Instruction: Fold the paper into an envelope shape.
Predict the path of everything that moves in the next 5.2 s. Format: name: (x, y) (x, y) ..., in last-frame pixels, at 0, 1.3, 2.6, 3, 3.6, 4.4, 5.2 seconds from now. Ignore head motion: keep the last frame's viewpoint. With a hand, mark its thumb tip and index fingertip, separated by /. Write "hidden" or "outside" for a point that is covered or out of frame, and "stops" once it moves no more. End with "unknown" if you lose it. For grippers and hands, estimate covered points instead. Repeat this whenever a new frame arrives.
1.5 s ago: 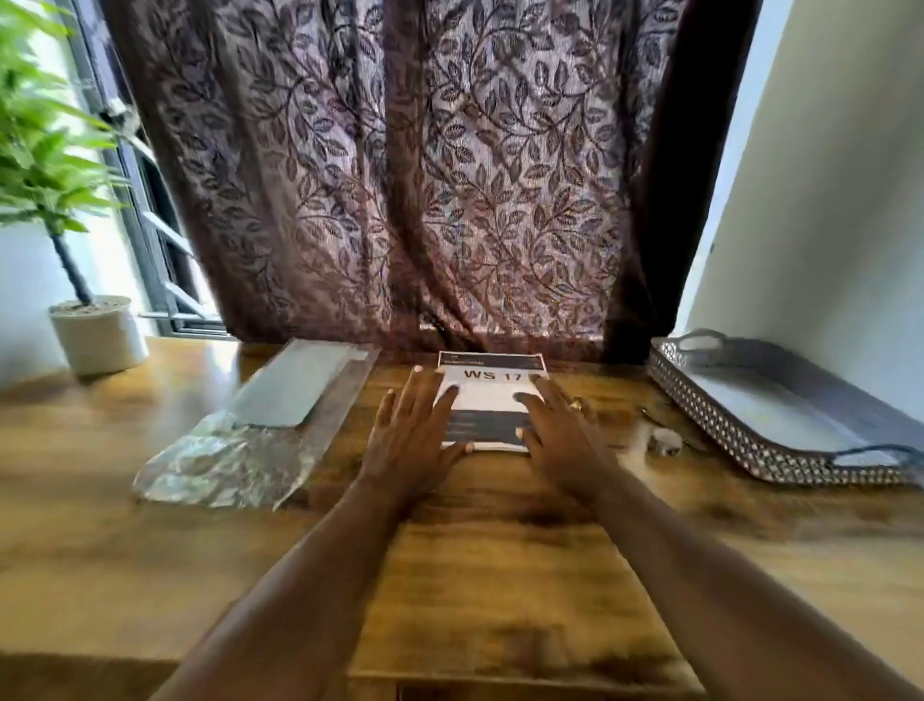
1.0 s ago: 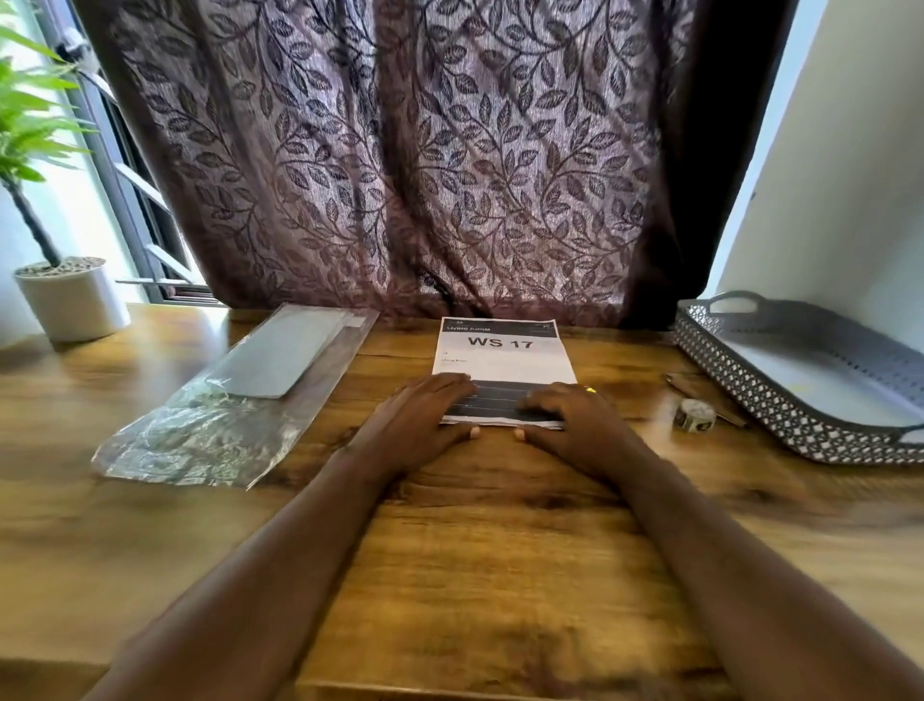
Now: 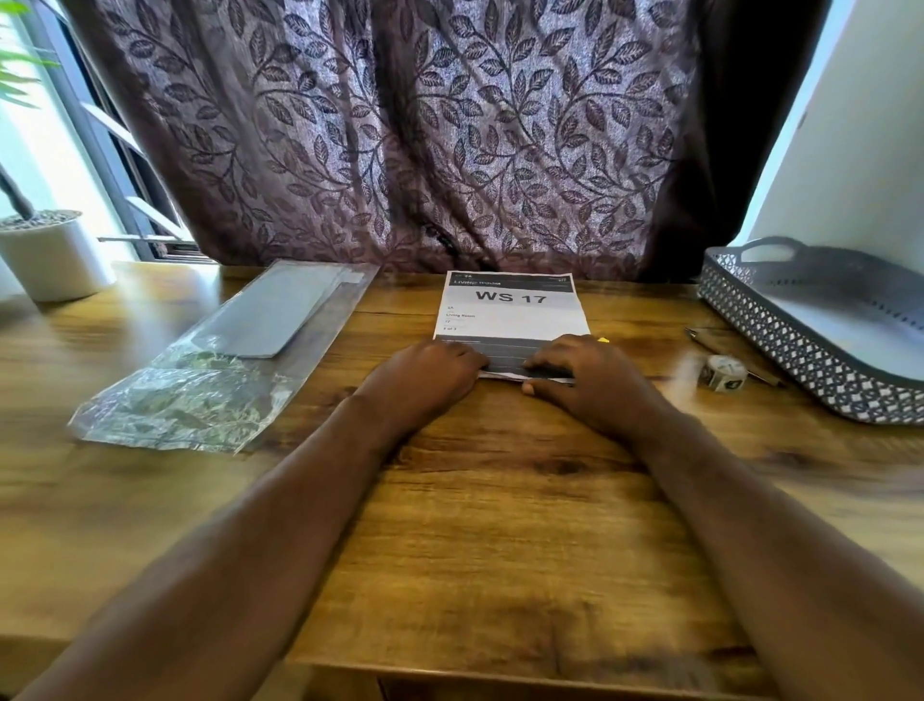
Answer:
printed WS 17 paper sheet: (511, 324) (520, 386) (524, 418) (519, 416) (529, 394) (530, 406) (529, 394)
stack of printed Blinkit papers: hidden (482, 472) hidden (542, 485) stops
left hand: (475, 368)/(493, 349) (430, 337)/(424, 305) (462, 341)/(438, 295) (463, 341)/(447, 300) (461, 314)/(464, 303) (436, 301)/(447, 295) (470, 301)/(469, 305)
right hand: (521, 380)/(523, 366) (566, 462)/(522, 426) (587, 329)/(594, 344) (591, 328)/(597, 331) (617, 286)/(609, 287) (618, 313)/(607, 310) (606, 295)/(600, 279)

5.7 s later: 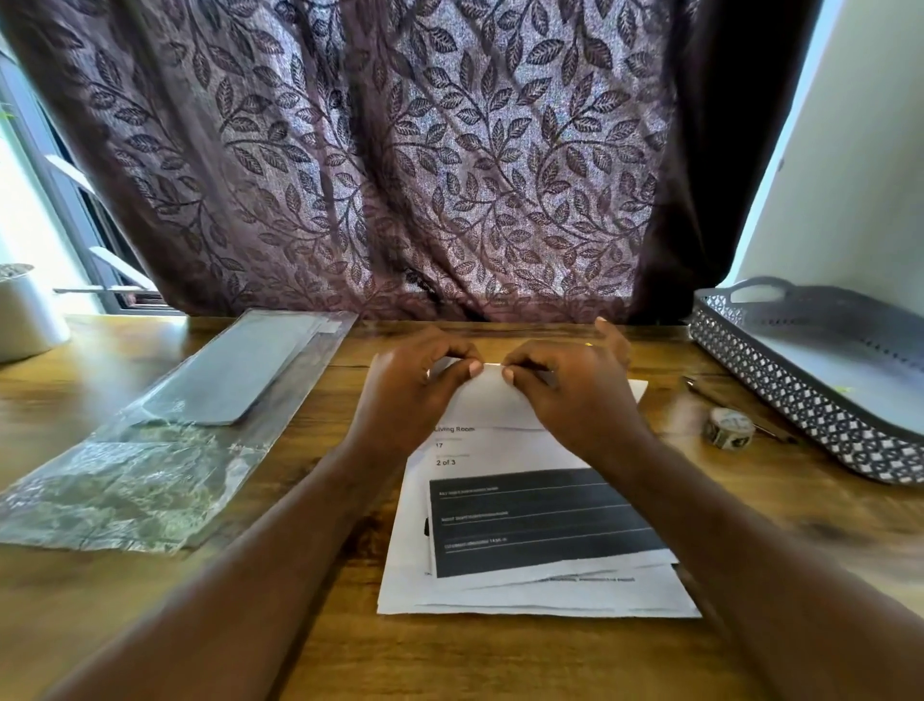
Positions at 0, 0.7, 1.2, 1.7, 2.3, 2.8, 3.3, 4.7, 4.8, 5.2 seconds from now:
printed WS 17 paper sheet: (531, 465) (510, 457) (491, 469) (523, 436) (524, 428) (523, 410) (525, 428) (507, 426) (508, 427) (490, 432)
left hand: (471, 360)/(471, 360) (443, 348)/(443, 347) (512, 366)/(515, 366) (438, 347)/(441, 349) (431, 336)/(432, 331) (438, 359)/(441, 348) (418, 355)/(443, 357) (440, 361)/(444, 360) (439, 362)/(443, 361) (495, 374)/(497, 353)
right hand: (510, 361)/(508, 369) (590, 364)/(588, 366) (547, 366)/(542, 363) (609, 348)/(607, 347) (600, 366)/(593, 350) (598, 369)/(595, 346) (612, 370)/(590, 369) (577, 369)/(574, 380) (584, 371)/(579, 382) (551, 376)/(538, 378)

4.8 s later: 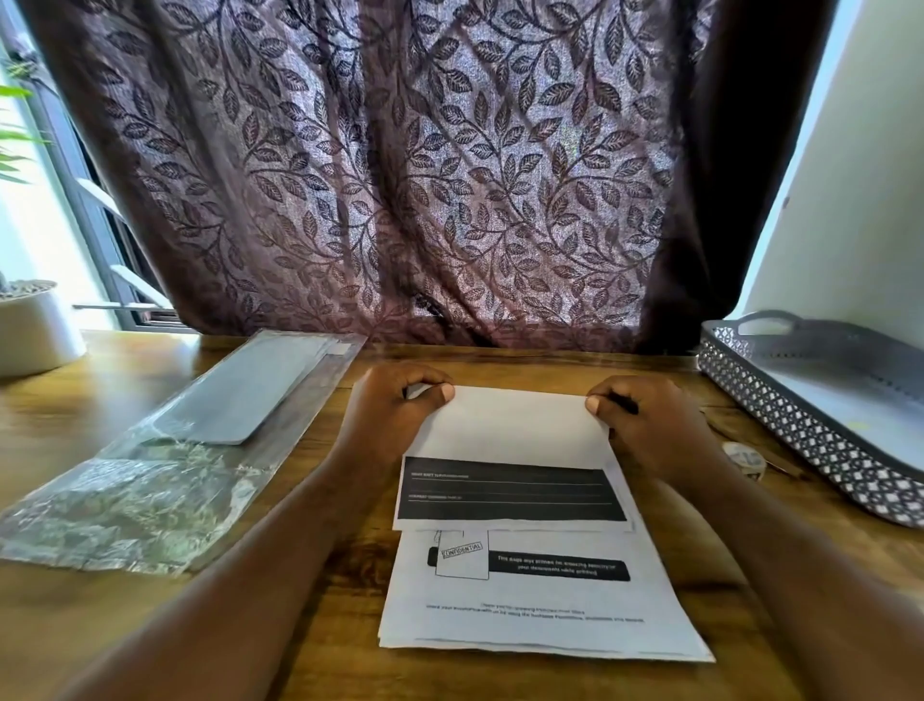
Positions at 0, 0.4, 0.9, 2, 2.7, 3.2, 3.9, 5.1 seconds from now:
printed WS 17 paper sheet: (514, 455) (496, 462) (516, 445) (505, 379) (529, 372) (585, 365) (517, 356) (521, 399)
left hand: (447, 388)/(451, 387) (503, 402)/(505, 381) (443, 373)/(447, 382) (422, 377)/(435, 362) (460, 384)/(461, 363) (502, 393)/(499, 363) (445, 358)/(464, 352) (441, 393)/(431, 343)
right hand: (591, 400)/(586, 412) (558, 405)/(546, 407) (604, 389)/(596, 387) (593, 411)/(584, 374) (610, 371)/(593, 365) (564, 382)/(544, 366) (591, 383)/(576, 394) (614, 381)/(601, 396)

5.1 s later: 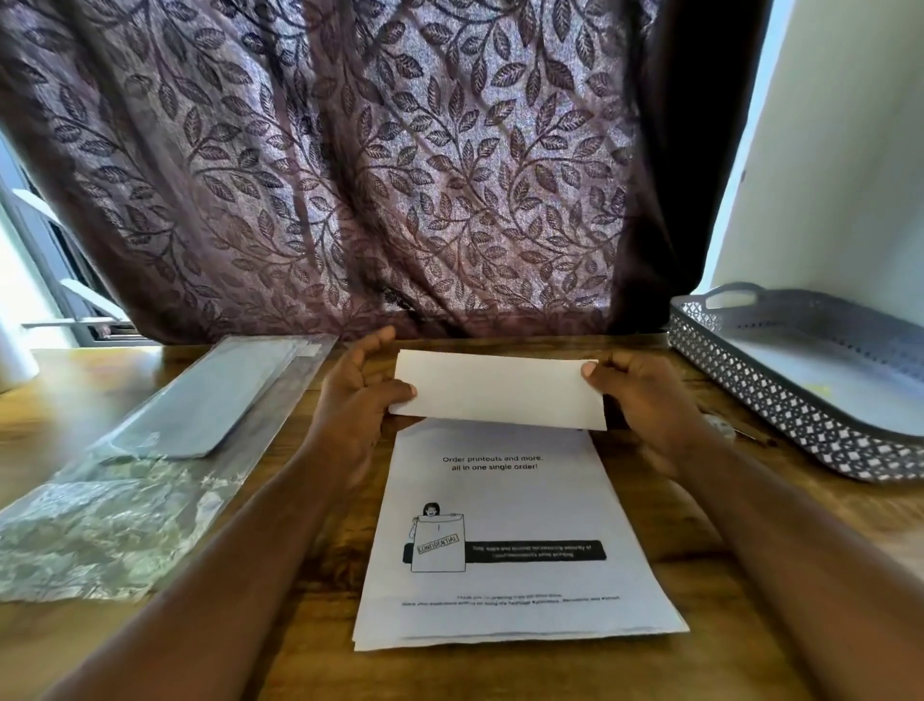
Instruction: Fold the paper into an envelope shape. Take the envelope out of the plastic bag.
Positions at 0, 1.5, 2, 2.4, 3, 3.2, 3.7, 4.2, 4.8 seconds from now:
printed WS 17 paper sheet: (498, 389) (504, 418) (538, 417) stops
white envelope with yellow strip: (202, 397) (202, 397) (202, 397) (202, 397) (202, 397) (202, 397) (187, 401) (167, 416) outside
clear plastic bag of envelopes: (152, 470) (152, 470) (152, 470) (152, 470) (160, 441) (175, 440) (168, 433) (157, 431) (158, 515)
left hand: (412, 388)/(398, 339) (419, 423)/(429, 406) (283, 460)/(295, 437) (59, 549)/(12, 486) (30, 528)/outside (39, 530)/outside (42, 528)/(1, 471) (18, 522)/outside (30, 524)/(20, 502)
right hand: (585, 364)/(573, 380) (584, 397)/(581, 391) (324, 486)/(323, 474) (99, 575)/(52, 553) (56, 528)/(91, 488) (94, 510)/(133, 452) (60, 496)/(132, 483) (48, 490)/(57, 477) outside

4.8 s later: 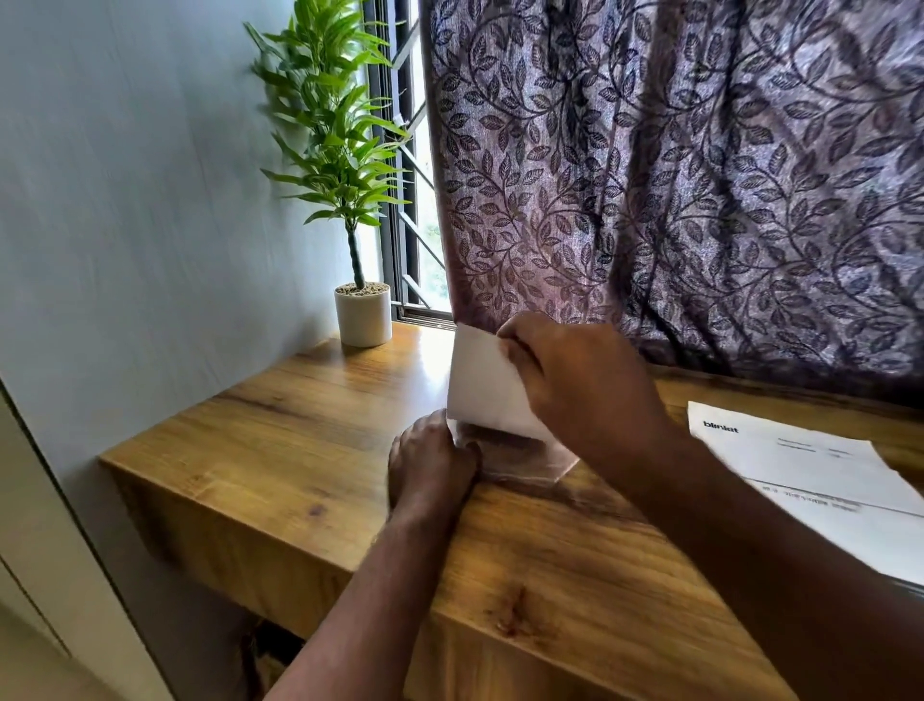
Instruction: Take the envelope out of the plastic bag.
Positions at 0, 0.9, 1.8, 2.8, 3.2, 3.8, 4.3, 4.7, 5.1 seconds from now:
white envelope with yellow strip: (494, 386) (748, 301) (712, 503) (710, 477) (716, 501) (724, 501) (712, 492) (711, 486) (725, 435)
clear plastic bag of envelopes: (517, 452) (525, 417) stops
left hand: (471, 433)/(455, 418) (568, 391)/(576, 398) (754, 459)/(765, 446) (776, 408)/(762, 431) (819, 415)/(811, 421) (827, 422)/(820, 425) (830, 418)/(827, 422) (840, 414)/(839, 417) (905, 505)/(866, 379)
right hand: (507, 341)/(502, 340) outside (873, 429)/(876, 405) (880, 455)/(873, 419) (868, 449)/(869, 424) (901, 433)/(902, 448) (891, 452)/(845, 460) (876, 462)/(815, 459) outside/(854, 425)

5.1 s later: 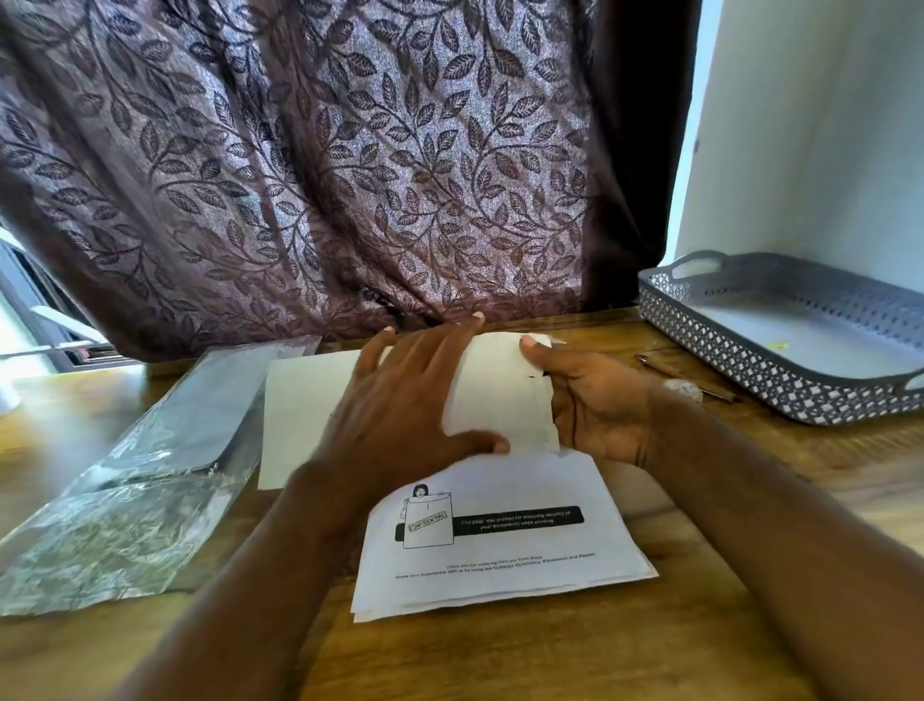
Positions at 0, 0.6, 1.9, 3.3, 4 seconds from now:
printed WS 17 paper sheet: hidden hidden (524, 397) (536, 337) hidden
white envelope with yellow strip: (410, 405) (414, 400) (383, 389) (388, 392) (406, 389)
left hand: (512, 443)/(473, 319) (485, 466)/(476, 321) (442, 434)/(393, 304) (462, 434)/(420, 319) (472, 437)/(421, 310)
right hand: (522, 342)/(489, 364) (533, 324)/(496, 349) (544, 389)/(547, 356) (573, 322)/(573, 313) (557, 332)/(535, 334)

